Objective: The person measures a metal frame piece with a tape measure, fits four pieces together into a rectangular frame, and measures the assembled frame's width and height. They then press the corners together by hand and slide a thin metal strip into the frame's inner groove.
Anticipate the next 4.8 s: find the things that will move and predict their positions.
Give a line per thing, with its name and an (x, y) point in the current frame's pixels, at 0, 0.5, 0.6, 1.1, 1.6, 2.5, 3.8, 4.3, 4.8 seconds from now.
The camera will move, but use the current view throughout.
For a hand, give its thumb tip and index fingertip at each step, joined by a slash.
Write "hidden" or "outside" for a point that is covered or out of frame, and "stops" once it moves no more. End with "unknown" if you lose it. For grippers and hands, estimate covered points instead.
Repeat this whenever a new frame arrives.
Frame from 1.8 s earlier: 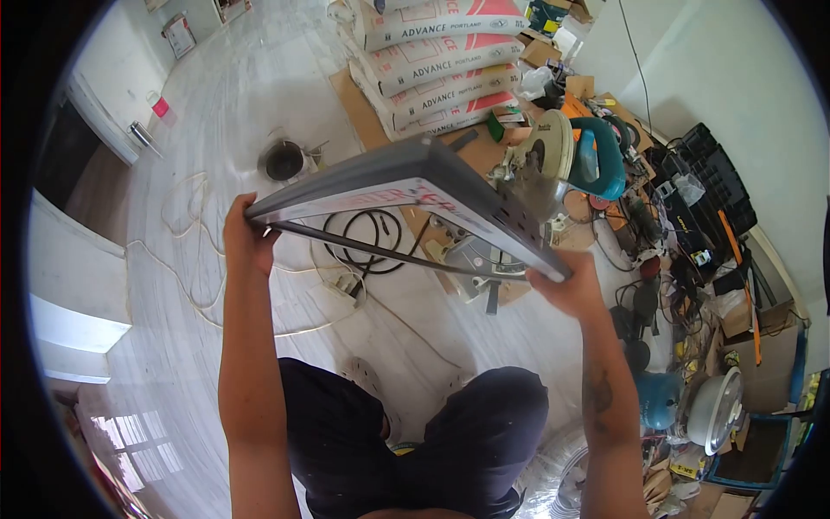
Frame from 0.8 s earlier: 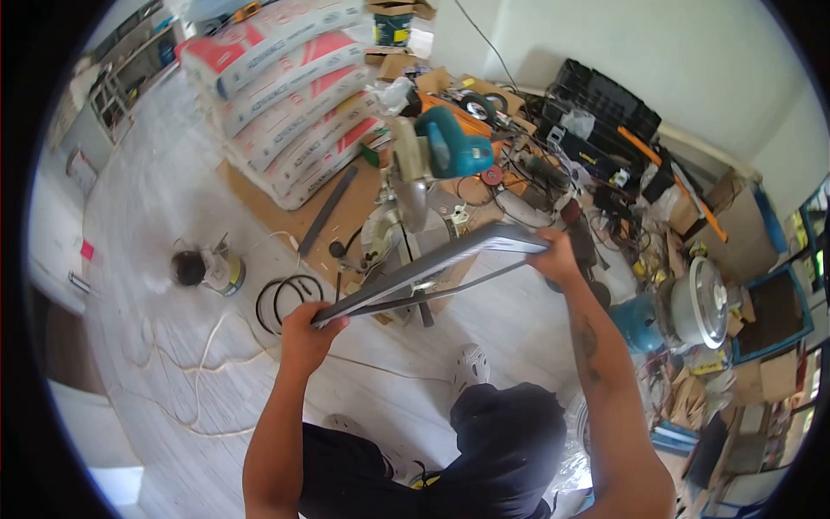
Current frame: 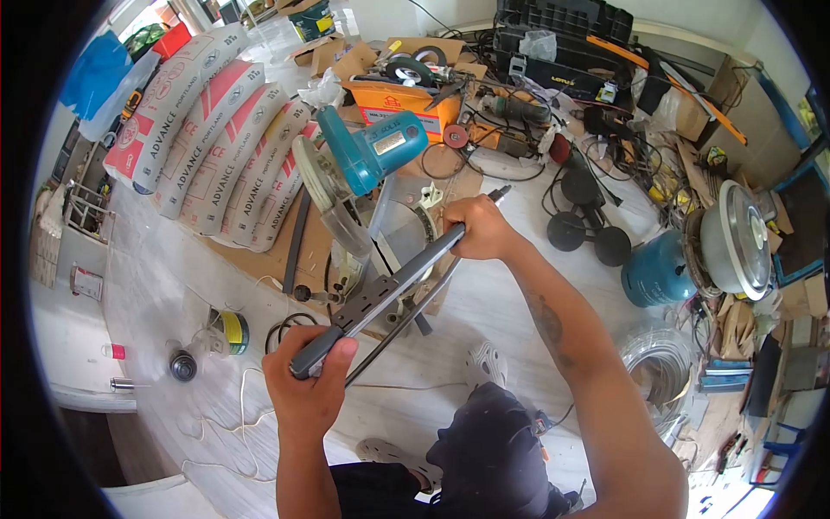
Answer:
rectangular aluminum frame: (396, 288) (395, 291) (396, 291) (380, 297) (290, 372) outside outside outside outside
orange and black tape measure: (542, 420) (542, 420) (542, 420) (542, 420) (542, 420) (606, 411) outside outside outside
left hand: (351, 341)/(332, 342) (338, 343)/(321, 354) (344, 346)/(326, 358) (329, 345)/(317, 361) (123, 421)/(146, 416) outside outside outside outside
right hand: (457, 241)/(453, 233) (451, 135)/(453, 152) (433, 177)/(436, 184) (441, 173)/(443, 187) (523, 381)/(537, 369) (622, 400)/(605, 396) outside outside outside

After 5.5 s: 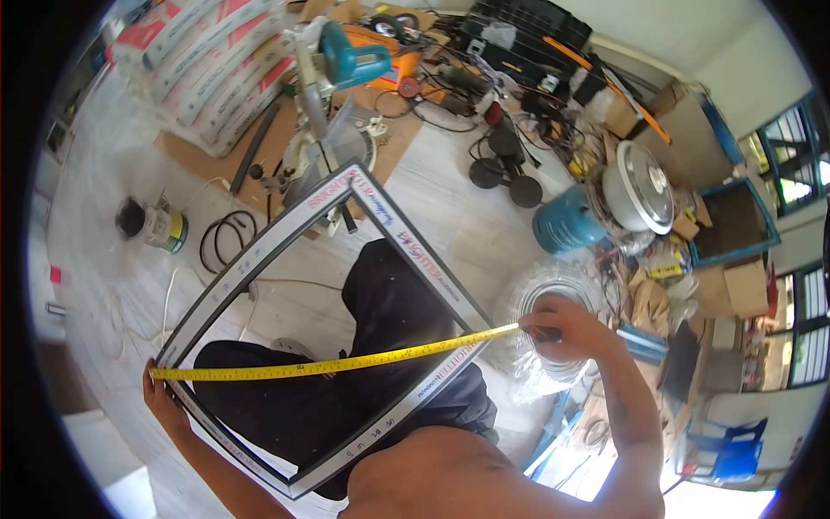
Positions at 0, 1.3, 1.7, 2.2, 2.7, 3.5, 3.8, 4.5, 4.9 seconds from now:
orange and black tape measure: (545, 327) (541, 326) (540, 327) (541, 324) (531, 236) (354, 127) (352, 117) (342, 104) (369, 127)
left hand: (156, 370)/(153, 356) (142, 367)/(146, 361) (142, 368)/(146, 364) (146, 368)/(148, 361) (184, 445)/(193, 439) (291, 498)/(299, 495) (287, 495)/(299, 491) (288, 492)/(301, 487) (218, 502)/(222, 496)
right hand: (544, 346)/(527, 326) (545, 338)/(528, 318) (545, 340)/(526, 320) (546, 337)/(526, 317) (530, 256)/(511, 233) (370, 141)/(337, 139) (367, 132)/(331, 128) (355, 117)/(321, 115) (379, 149)/(332, 136)

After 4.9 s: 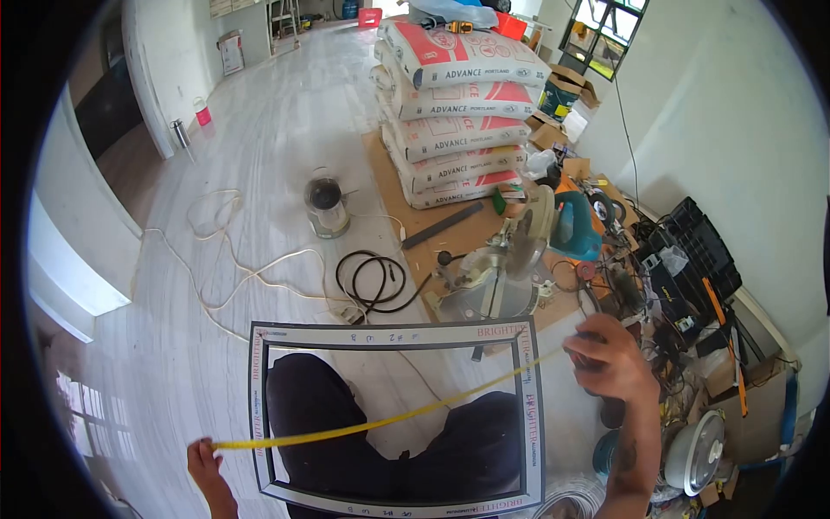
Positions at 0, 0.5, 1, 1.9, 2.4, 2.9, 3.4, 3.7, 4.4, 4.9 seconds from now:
rectangular aluminum frame: (396, 418) (401, 421) (408, 430) (608, 431) (581, 384) (588, 375) (586, 375) (584, 375) (580, 367) (586, 388)
orange and black tape measure: (590, 352) (573, 473) hidden hidden hidden hidden hidden hidden hidden hidden
left hand: (202, 443)/(209, 441) (262, 369)/(262, 377) (251, 352)/(253, 372) (517, 363)/(507, 380) (487, 365)/(480, 376) (493, 360)/(489, 373) (499, 370)/(485, 370) (495, 373)/(483, 368) (495, 368)/(485, 368) (499, 358)/(482, 361)
right hand: (584, 368)/(570, 346) (573, 466)/(579, 455) (536, 471)/(532, 460) (752, 452)/(746, 415) (633, 307)/(634, 296) (633, 287)/(634, 276) (630, 285)/(634, 276) (630, 286)/(636, 280) (617, 264)/(623, 259) (667, 327)/(672, 314)

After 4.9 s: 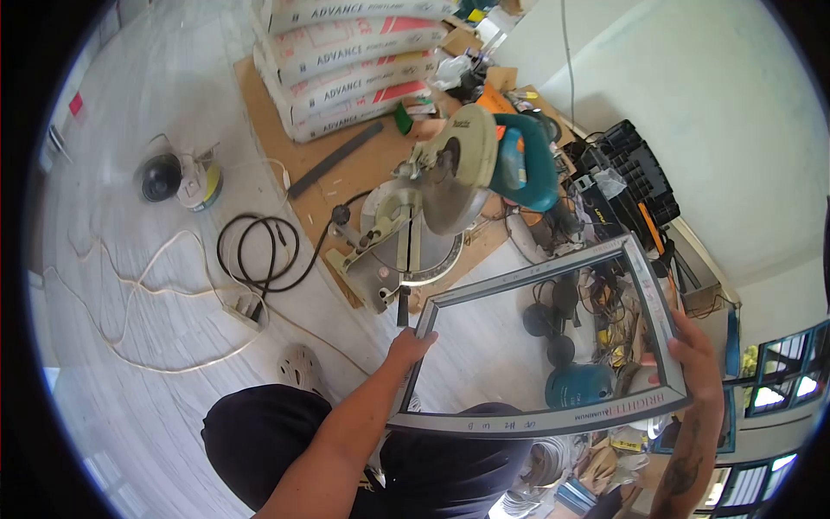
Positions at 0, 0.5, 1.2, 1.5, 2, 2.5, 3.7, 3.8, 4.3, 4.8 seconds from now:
rectangular aluminum frame: (538, 348) (563, 421) outside outside outside outside outside outside (423, 488) (344, 425)
left hand: (436, 337)/(414, 336) (469, 357)/(436, 351) unknown
right hand: (671, 341)/(669, 312) (631, 476)/(646, 447) outside/(644, 506) outside outside outside outside outside outside/(504, 495) (529, 516)/(553, 504)

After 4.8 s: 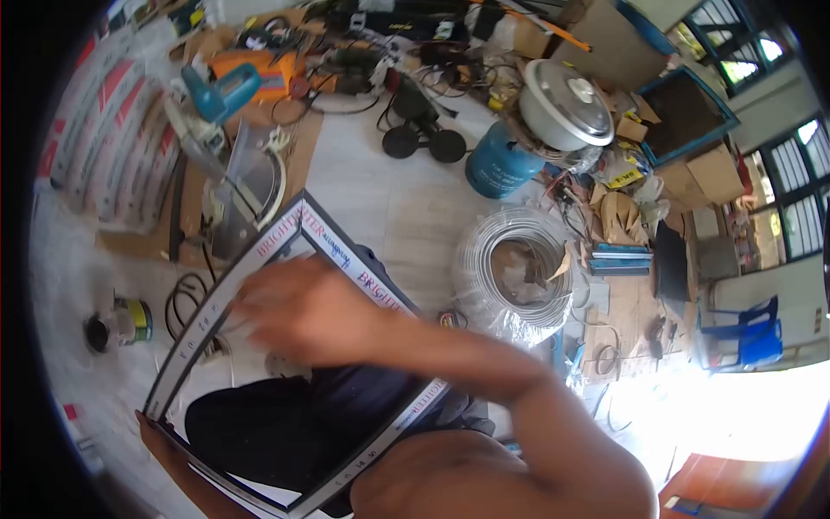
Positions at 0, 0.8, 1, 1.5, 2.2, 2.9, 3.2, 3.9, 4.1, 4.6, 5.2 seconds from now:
rectangular aluminum frame: (296, 363) (309, 332) (317, 356) (312, 366) (288, 372) stops
orange and black tape measure: (451, 320) (451, 320) (451, 320) (451, 320) (439, 349) (399, 435) (513, 370) (528, 340) (530, 343) (534, 346) (525, 332)
left hand: (136, 409)/(150, 409) (400, 394)/(382, 358) (458, 378)/(451, 332) (459, 366)/(450, 351) (306, 407)/(285, 397) (392, 431)/(374, 419) (176, 412)/(163, 398) (130, 412)/(135, 410) (129, 411)/(134, 408) (128, 412)/(132, 408) (128, 434)/(129, 432)
right hand: (269, 341)/(248, 312) (455, 318)/(452, 312) (459, 358)/(455, 353) (468, 332)/(465, 331) (433, 322)/(441, 304) (394, 459)/(381, 403) (503, 386)/(493, 357) (526, 352)/(513, 336) (529, 356)/(516, 339) (531, 358)/(519, 341) (522, 347)/(512, 330)

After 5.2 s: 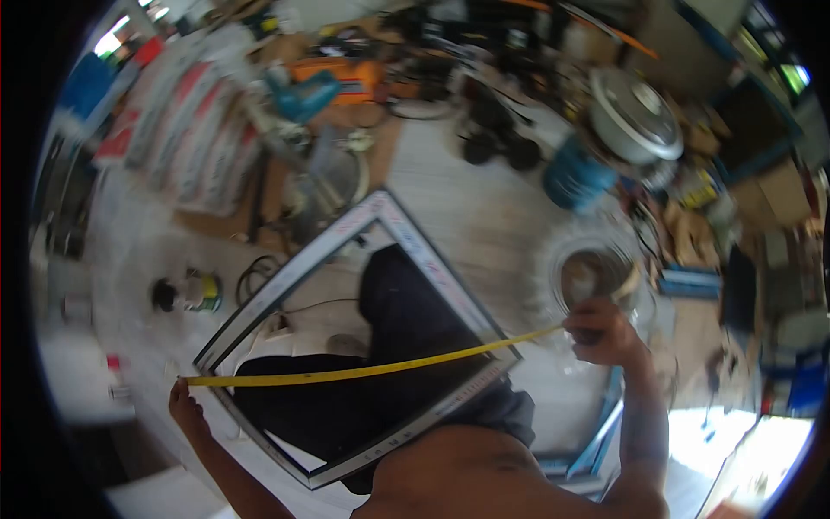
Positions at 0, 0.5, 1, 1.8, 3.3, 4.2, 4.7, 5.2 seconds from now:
rectangular aluminum frame: (353, 344) (353, 344) (353, 344) (353, 344) (355, 337) (352, 329) (369, 322) (366, 317)
orange and black tape measure: (585, 328) (414, 160) (381, 156) (380, 151) hidden hidden hidden hidden
left hand: (181, 380)/(182, 379) (305, 493)/(312, 490) (302, 488)/(307, 485) (302, 484)/(310, 479) (218, 381)/(189, 371) (206, 363)/(175, 347) (207, 361)/(188, 352) (205, 359)/(186, 350)
right hand: (581, 343)/(573, 324) (420, 171)/(386, 164) (385, 165)/(351, 164) (385, 159)/(350, 161) (480, 230)/(483, 221) (278, 283)/(260, 272) (181, 483)/(182, 474) (122, 455)/(141, 452)

